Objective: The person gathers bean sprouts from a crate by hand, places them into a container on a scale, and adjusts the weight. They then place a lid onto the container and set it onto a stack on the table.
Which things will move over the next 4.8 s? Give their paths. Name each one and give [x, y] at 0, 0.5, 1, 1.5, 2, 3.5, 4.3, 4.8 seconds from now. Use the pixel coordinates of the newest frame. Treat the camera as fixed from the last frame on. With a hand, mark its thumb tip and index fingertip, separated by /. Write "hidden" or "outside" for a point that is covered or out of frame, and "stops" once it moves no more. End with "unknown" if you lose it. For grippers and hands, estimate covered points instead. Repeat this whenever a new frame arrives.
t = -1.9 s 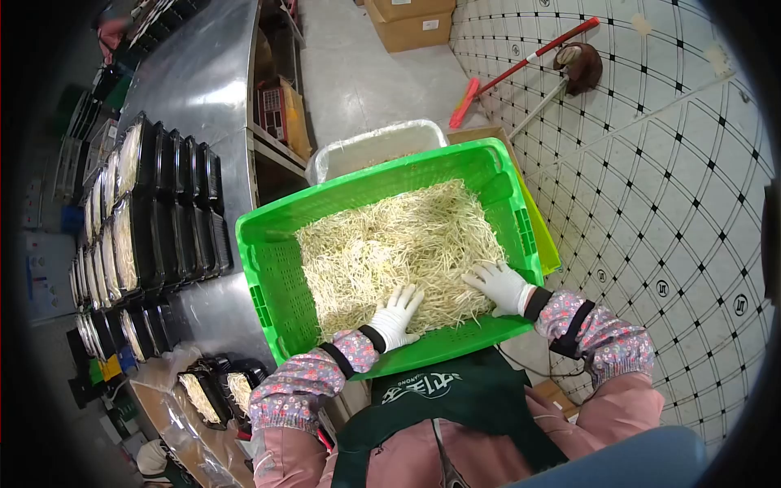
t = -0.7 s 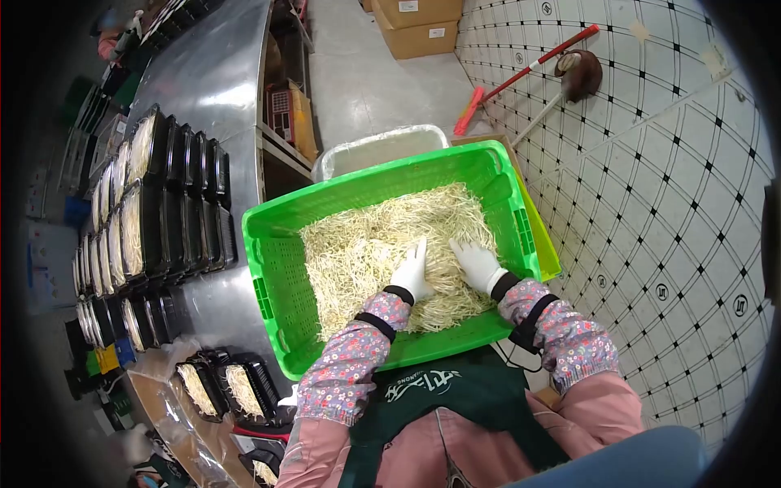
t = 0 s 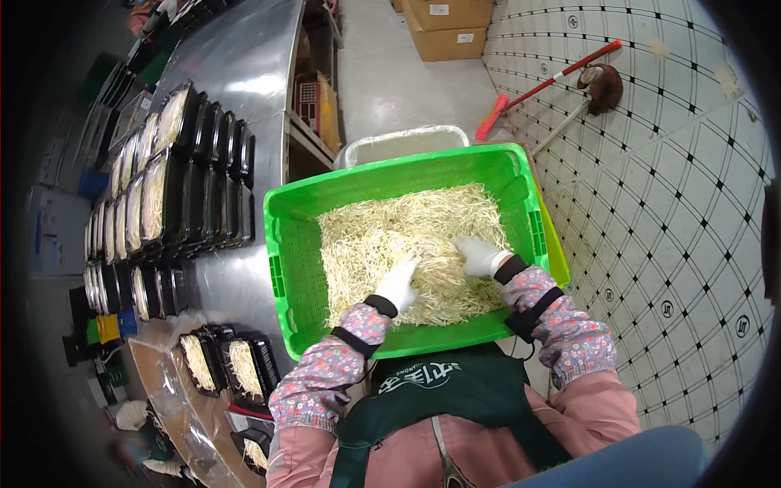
handful of bean sprouts: [439, 265] [415, 291] [427, 286] [380, 278] [242, 481] [248, 471] hidden hidden
left hand: [414, 289]/[417, 258] [378, 321]/[374, 300] [351, 373]/[343, 358] [288, 448]/[277, 443] [259, 480]/[249, 478] outside [254, 467]/[244, 467] [249, 453]/[241, 450]
right hand: [464, 267]/[457, 241] [441, 311]/[431, 274] [436, 295]/[430, 268] [391, 290]/[378, 274] [242, 472]/[230, 473] [229, 453]/[210, 444] [248, 441]/[228, 442] [234, 440]/[233, 435]

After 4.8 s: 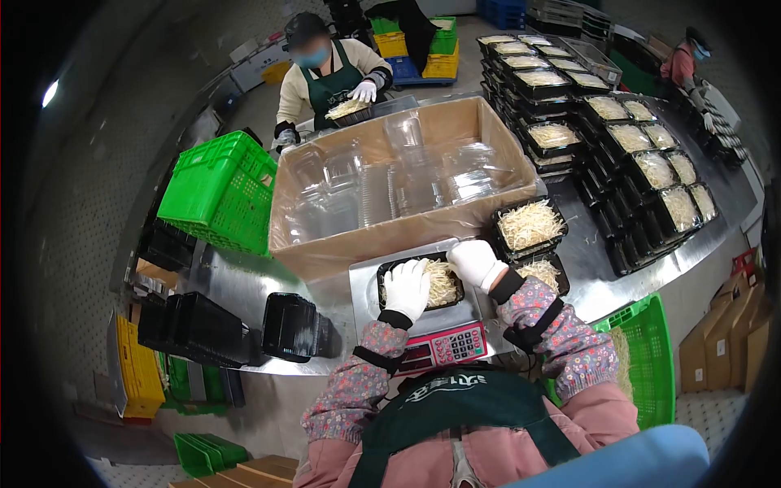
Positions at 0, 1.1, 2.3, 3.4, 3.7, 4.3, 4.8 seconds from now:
clear plastic lid: hidden hidden hidden [481, 172] [502, 141] [318, 296] [316, 303]
left hand: [427, 278]/[424, 264] [402, 304]/[384, 279] [423, 281]/[417, 258] [348, 289]/[349, 278] [342, 303]/[340, 295] [314, 295]/[310, 285] [307, 310]/[305, 300]
right hand: [451, 263]/[457, 262] [407, 303]/[404, 267] [411, 274]/[415, 265] [514, 162]/[508, 156] [528, 154]/[524, 141] [390, 302]/[384, 266] [395, 299]/[386, 265]

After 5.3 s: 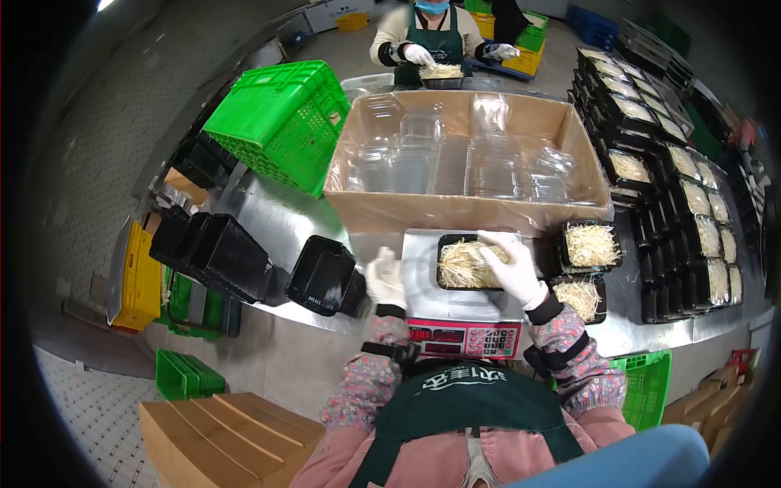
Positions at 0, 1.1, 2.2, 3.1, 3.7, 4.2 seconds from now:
black tray of bean sprouts: [475, 262] [484, 266] [469, 258] [546, 235] [641, 154] [642, 168]
clear plastic lid: [417, 262] [485, 263] [469, 255] [548, 233] [642, 152] [643, 165]
left hand: [371, 261]/[379, 253] [451, 250]/[449, 242] [450, 278]/[460, 295] [483, 272]/[487, 281] [472, 275]/[476, 277] [495, 260]/[499, 262]
right hand: [484, 254]/[482, 236] [508, 241]/[514, 240] [481, 243]/[496, 243] [568, 222]/[566, 217] [651, 165]/[652, 180] [629, 166]/[635, 154]

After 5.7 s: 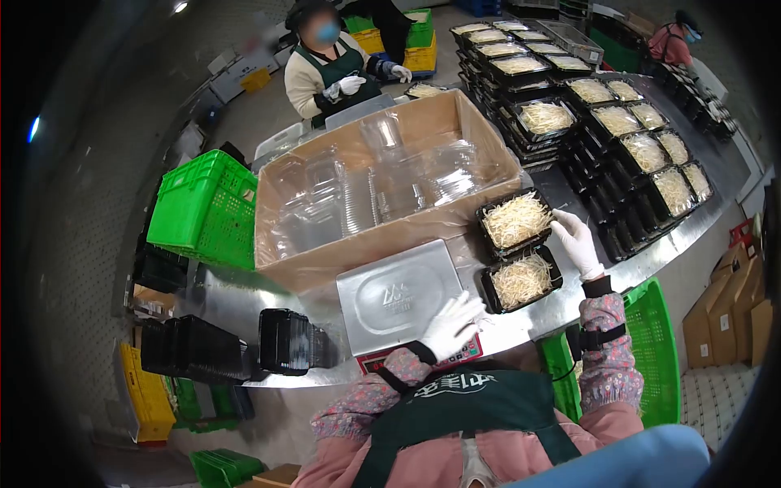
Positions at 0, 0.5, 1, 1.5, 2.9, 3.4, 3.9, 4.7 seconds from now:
black tray of bean sprouts: [516, 221] [515, 222] [422, 285] [345, 309] [408, 284] stops
left hand: [474, 329]/[480, 306] [476, 350]/[486, 336] [346, 306]/[340, 292] [314, 330]/[295, 306] [530, 331]/[523, 288] [610, 383]/[622, 353] [575, 405]/[606, 380] [594, 410]/[600, 404]
right hand: [554, 225]/[554, 213] [550, 219]/[549, 219] [465, 278]/[466, 274] [384, 314]/[382, 307] [605, 413]/[618, 397] [580, 429]/[605, 404] [590, 430]/[617, 401] [607, 416]/[620, 403]

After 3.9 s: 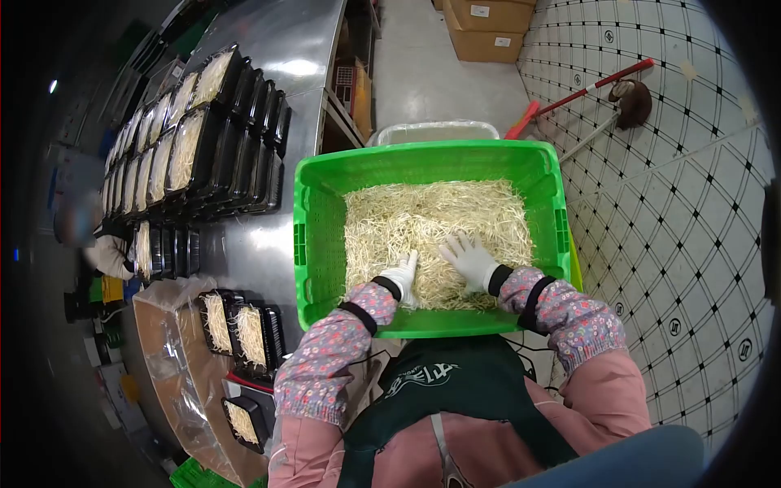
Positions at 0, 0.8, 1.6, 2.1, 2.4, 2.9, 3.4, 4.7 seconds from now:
handful of bean sprouts: hidden [443, 249] [314, 304] [227, 449] [230, 436] [201, 427] [193, 396] [235, 368]
left hand: [415, 306]/[412, 249] [436, 284]/[436, 271] [281, 423]/[271, 410] [242, 468]/[233, 463] [242, 437]/[230, 433] [243, 442]/[230, 437] [235, 474]/[224, 470] [244, 473]/[235, 470]
right hand: [466, 288]/[443, 245] [458, 264]/[453, 237] [332, 313]/[315, 290] [234, 432]/[223, 433] [242, 427]/[227, 424] [211, 418]/[203, 410] [204, 386]/[194, 380] [238, 354]/[228, 350]

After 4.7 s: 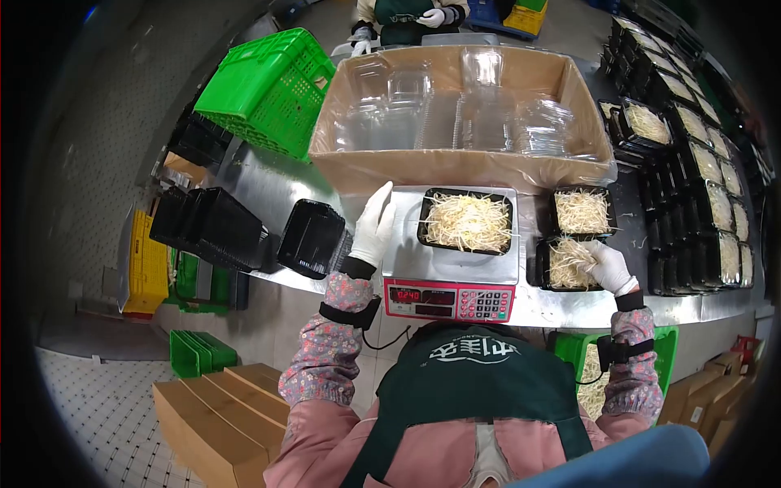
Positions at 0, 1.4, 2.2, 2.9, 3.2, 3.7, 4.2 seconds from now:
clear plastic lid: hidden [551, 126] [551, 126] [551, 126] [557, 128] [575, 135] [426, 170]
handful of bean sprouts: [571, 257] [586, 261] stops
left hand: [391, 207]/[387, 186] [455, 226]/[442, 194] [475, 239]/[471, 198] [440, 223]/[450, 201] [427, 215]/[432, 194] [405, 190]/[433, 192] [395, 204]/[388, 191]
right hand: [581, 263]/[582, 246] [485, 229]/[475, 194] [466, 217]/[476, 190] [587, 155]/[585, 153] [594, 154]/[594, 150] [600, 167]/[598, 160] [465, 254]/[456, 216]

